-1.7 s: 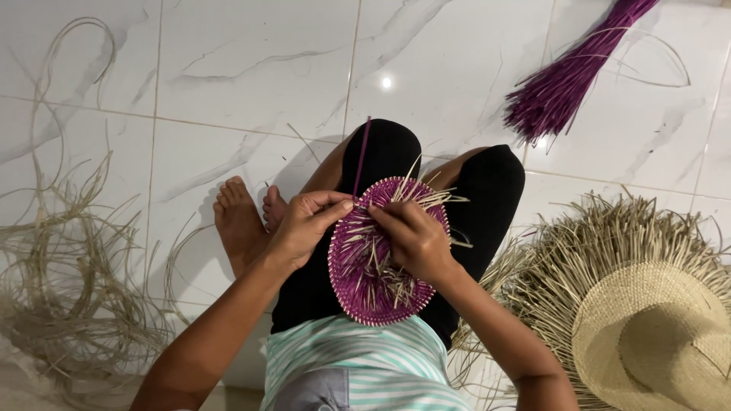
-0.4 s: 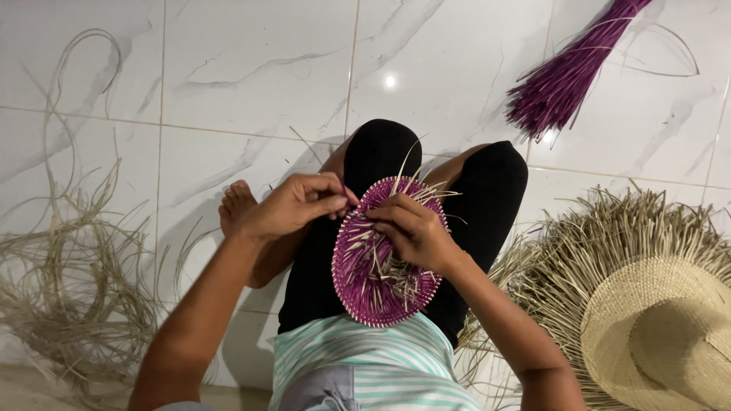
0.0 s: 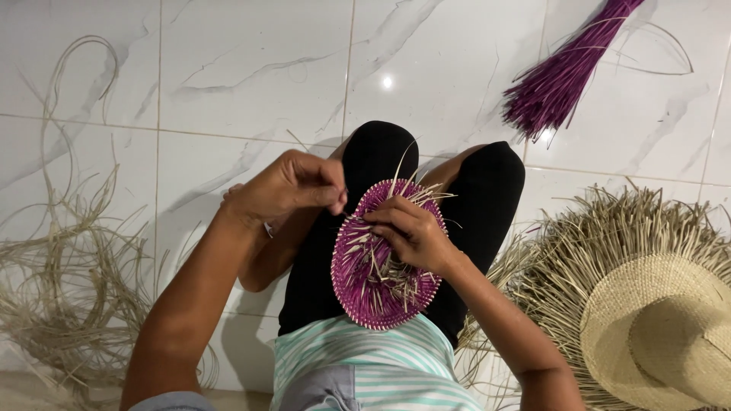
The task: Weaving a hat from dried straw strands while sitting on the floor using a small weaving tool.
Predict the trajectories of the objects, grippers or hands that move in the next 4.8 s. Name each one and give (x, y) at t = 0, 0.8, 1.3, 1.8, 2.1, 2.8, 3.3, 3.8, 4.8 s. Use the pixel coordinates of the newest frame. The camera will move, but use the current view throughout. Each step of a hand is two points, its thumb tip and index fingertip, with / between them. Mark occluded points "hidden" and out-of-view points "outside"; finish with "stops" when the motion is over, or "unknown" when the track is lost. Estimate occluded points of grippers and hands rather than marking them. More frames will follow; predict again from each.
left hand: (341, 202)/(340, 204) (335, 220)/(341, 222) (333, 215)/(337, 218) (335, 214)/(340, 218) (342, 215)/(345, 214) (353, 223)/(346, 223) (347, 211)/(346, 190) (373, 231)/(358, 218) (361, 224)/(351, 219)

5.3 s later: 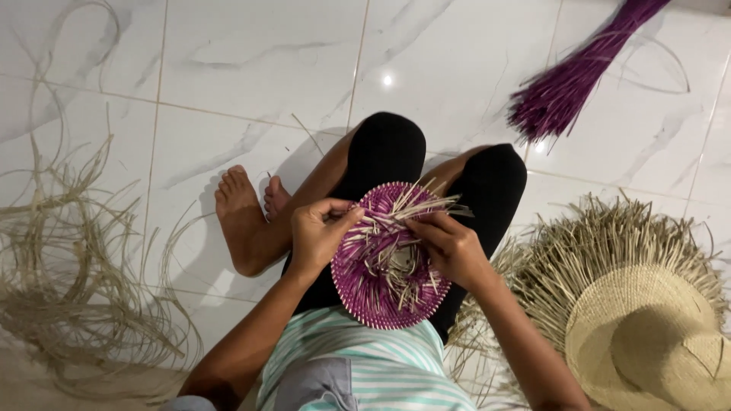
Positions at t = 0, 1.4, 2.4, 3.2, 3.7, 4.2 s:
small purple woven straw hat: (392, 256) (397, 256) (399, 239) (402, 234) (421, 202) (431, 196)
left hand: (367, 212)/(357, 207) (363, 206)/(363, 208) (353, 203)/(356, 205) (356, 195)/(361, 198) (377, 173)/(393, 178) (385, 187)/(407, 198)
right hand: (422, 232)/(412, 225) (449, 229)/(444, 222) (452, 209)/(455, 206) (472, 190)/(477, 186) (380, 215)/(403, 202) (404, 210)/(414, 197)

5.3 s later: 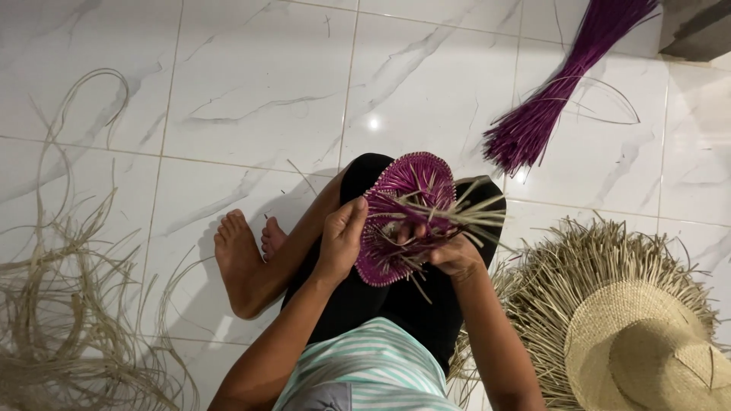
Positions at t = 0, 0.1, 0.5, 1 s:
left hand: (362, 201)/(384, 212) (356, 202)/(376, 213) (337, 199)/(358, 203) (415, 282)/(409, 233)
right hand: (431, 261)/(421, 235) (428, 261)/(422, 241) (402, 282)/(405, 273) (416, 281)/(406, 273)

